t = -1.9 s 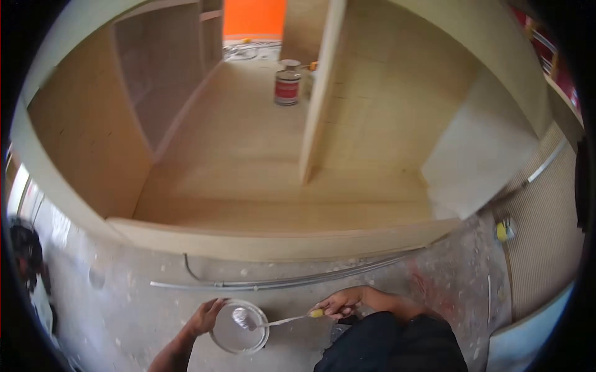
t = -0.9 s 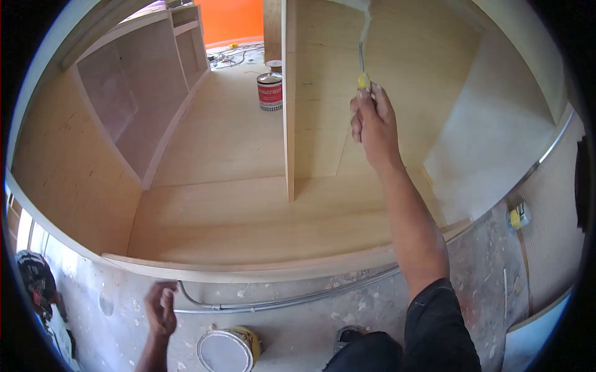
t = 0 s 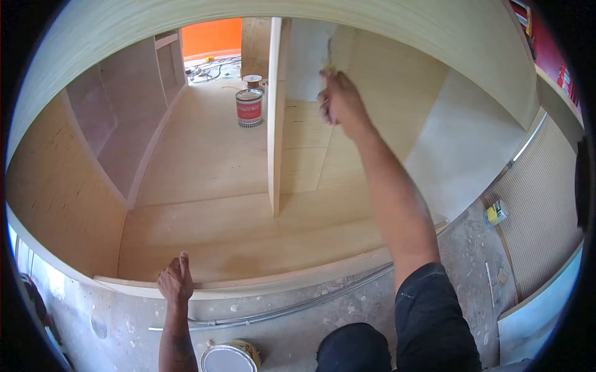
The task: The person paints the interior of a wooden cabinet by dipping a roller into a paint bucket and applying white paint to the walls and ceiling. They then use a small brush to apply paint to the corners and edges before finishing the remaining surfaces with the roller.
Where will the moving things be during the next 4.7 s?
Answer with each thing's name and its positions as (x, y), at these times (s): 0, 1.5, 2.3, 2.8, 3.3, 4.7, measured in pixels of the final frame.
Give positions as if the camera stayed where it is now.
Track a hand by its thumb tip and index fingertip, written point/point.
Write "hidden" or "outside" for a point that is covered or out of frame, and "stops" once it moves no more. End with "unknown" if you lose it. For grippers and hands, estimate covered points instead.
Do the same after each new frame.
paint roller with red and yellow handle: (330, 51) (352, 69) (382, 45) (359, 161) (390, 55) (323, 167)
right hand: (330, 71)/(320, 78) (354, 107)/(346, 113) (388, 74)/(376, 82) (365, 188)/(362, 195) (393, 82)/(388, 90) (336, 187)/(333, 179)

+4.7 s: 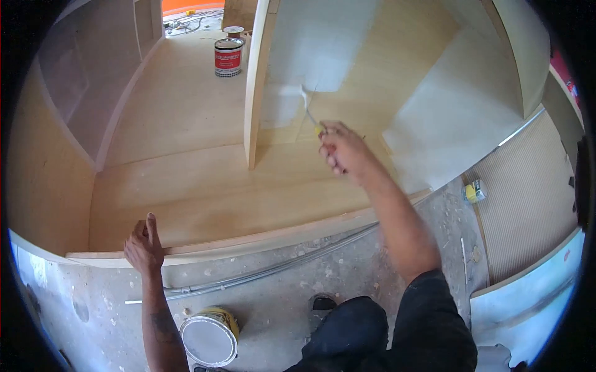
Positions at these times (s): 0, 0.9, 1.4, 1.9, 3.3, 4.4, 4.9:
paint roller with red and yellow handle: (309, 113) (319, 120) (345, 63) (315, 79) (324, 62) (307, 122) (308, 117)
right hand: (323, 137)/(319, 128) (335, 131)/(331, 133) (378, 7)/(375, 19) (335, 13)/(332, 19) outside/(363, 2) (323, 92)/(324, 99) (317, 86)/(321, 89)

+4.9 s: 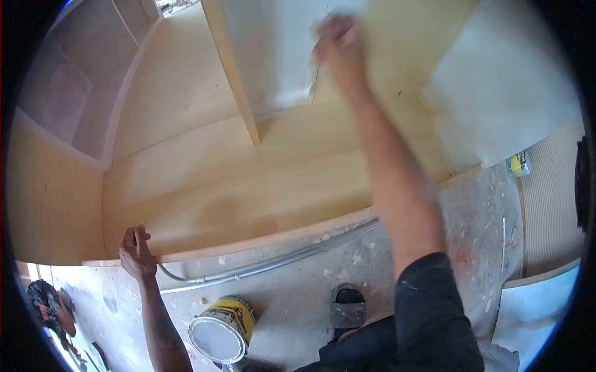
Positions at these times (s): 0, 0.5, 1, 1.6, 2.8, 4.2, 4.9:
paint roller with red and yellow handle: (313, 71) (294, 73) (297, 56) (314, 96) (166, 293) (296, 181) (422, 242)
open yellow can of white paint: (222, 330) (222, 330) (222, 330) (222, 330) (222, 330) (331, 310) (325, 301)
left hand: (138, 225)/(143, 233) (135, 221)/(143, 230) (136, 221)/(144, 230) (129, 258)/(121, 247) (200, 335)/(193, 313) (320, 299)/(317, 279) (316, 308)/(295, 279)
right hand: (317, 25)/(325, 30) (280, 31)/(298, 27) (294, 6)/(316, 7) (323, 52)/(330, 62) outside/(110, 369) (408, 250)/(368, 216) (466, 264)/(465, 251)

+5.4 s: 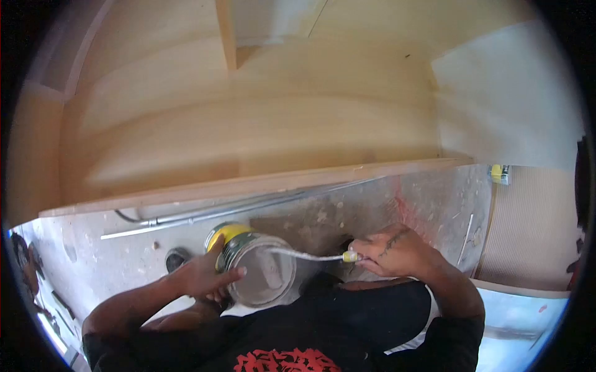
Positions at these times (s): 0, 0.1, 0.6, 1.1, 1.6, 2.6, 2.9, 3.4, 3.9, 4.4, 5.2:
paint roller with red and yellow handle: (312, 258) (305, 253) (286, 251) (278, 253) (283, 246) (277, 241) (284, 249) (287, 243) (289, 239) (279, 247) (275, 246)
open yellow can of white paint: (253, 265) (252, 266) (248, 265) (250, 274) (250, 268) (245, 266) (247, 272) (245, 267) (244, 262) stops
left hand: (245, 273)/(218, 237) (245, 268)/(220, 236) (255, 247)/(244, 219) (260, 252)/(252, 229) (260, 242)/(251, 224) (253, 239)/(247, 222) (257, 246)/(250, 227) (253, 240)/(245, 223) (251, 233)/(245, 220) stops
right hand: (364, 261)/(364, 249) (357, 265)/(357, 251) (343, 278)/(316, 250) (316, 265)/(306, 254) (325, 256)/(306, 248) (338, 255)/(322, 244) (332, 256)/(316, 246) (338, 251)/(319, 239) (348, 255)/(328, 240) (340, 256)/(319, 245) (328, 255)/(309, 244)

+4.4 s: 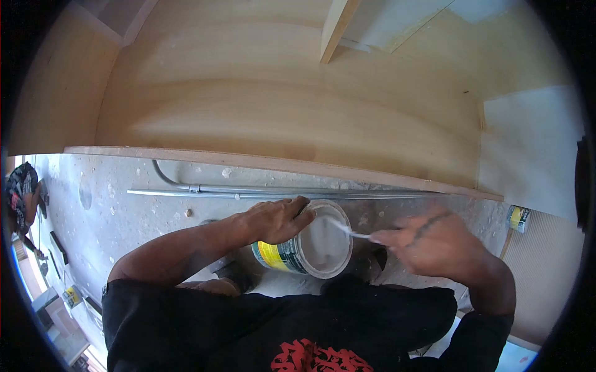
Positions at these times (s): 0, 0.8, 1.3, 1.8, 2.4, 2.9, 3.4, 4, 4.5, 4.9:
paint roller with red and yellow handle: (348, 232) (342, 231) (344, 233) (375, 232) (362, 255) (358, 260) (357, 272) (353, 275) stops
open yellow can of white paint: (304, 239) (303, 242) (300, 247) (300, 238) (303, 241) (304, 247) (301, 252) (292, 250) (293, 256) (291, 258)
left hand: (315, 211)/(304, 203) (315, 214)/(305, 203) (311, 219)/(302, 207) (307, 206)/(297, 200) (300, 209)/(295, 201) (299, 218)/(294, 208) (300, 223)/(296, 209) (297, 229)/(295, 211) (278, 232)/(280, 219) (279, 239)/(286, 223)
right hand: (403, 247)/(384, 235) (390, 246)/(372, 235) (387, 247)/(374, 234) (423, 259)/(410, 239) (406, 269)/(391, 257) (404, 271)/(388, 261) (405, 274)/(386, 267) (403, 277)/(383, 268) (401, 279)/(379, 271) (405, 281)/(383, 273)

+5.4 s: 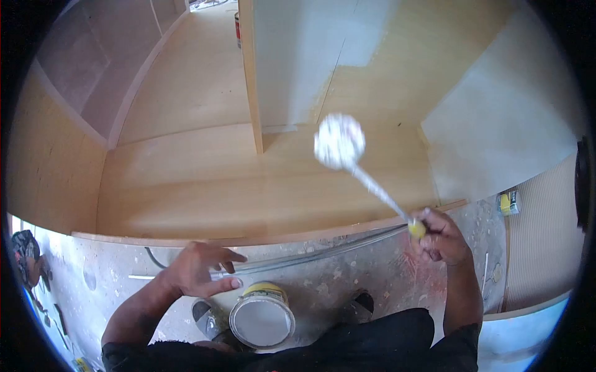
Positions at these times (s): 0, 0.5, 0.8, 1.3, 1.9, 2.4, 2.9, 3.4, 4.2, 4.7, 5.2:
paint roller with red and yellow handle: (380, 193) (448, 77) (486, 57) (409, 48) outside outside (368, 66) (385, 55) (410, 90) (471, 27) (499, 21)
left hand: (239, 284)/(239, 262) (224, 195)/(222, 194) (219, 210)/(213, 197) (217, 203)/(211, 201) (217, 204)/(212, 200) (216, 204)/(211, 202) (216, 204)/(210, 202) (213, 206)/(209, 204) (216, 204)/(211, 205) stops
right hand: (422, 241)/(406, 219) (436, 139)/(440, 120) (458, 114)/(469, 97) (402, 103)/(405, 88) (413, 8)/(408, 13) outside/(414, 0) (360, 102)/(359, 99) (375, 89)/(372, 91) (407, 119)/(398, 128) (464, 52)/(455, 63) (496, 33)/(488, 45)

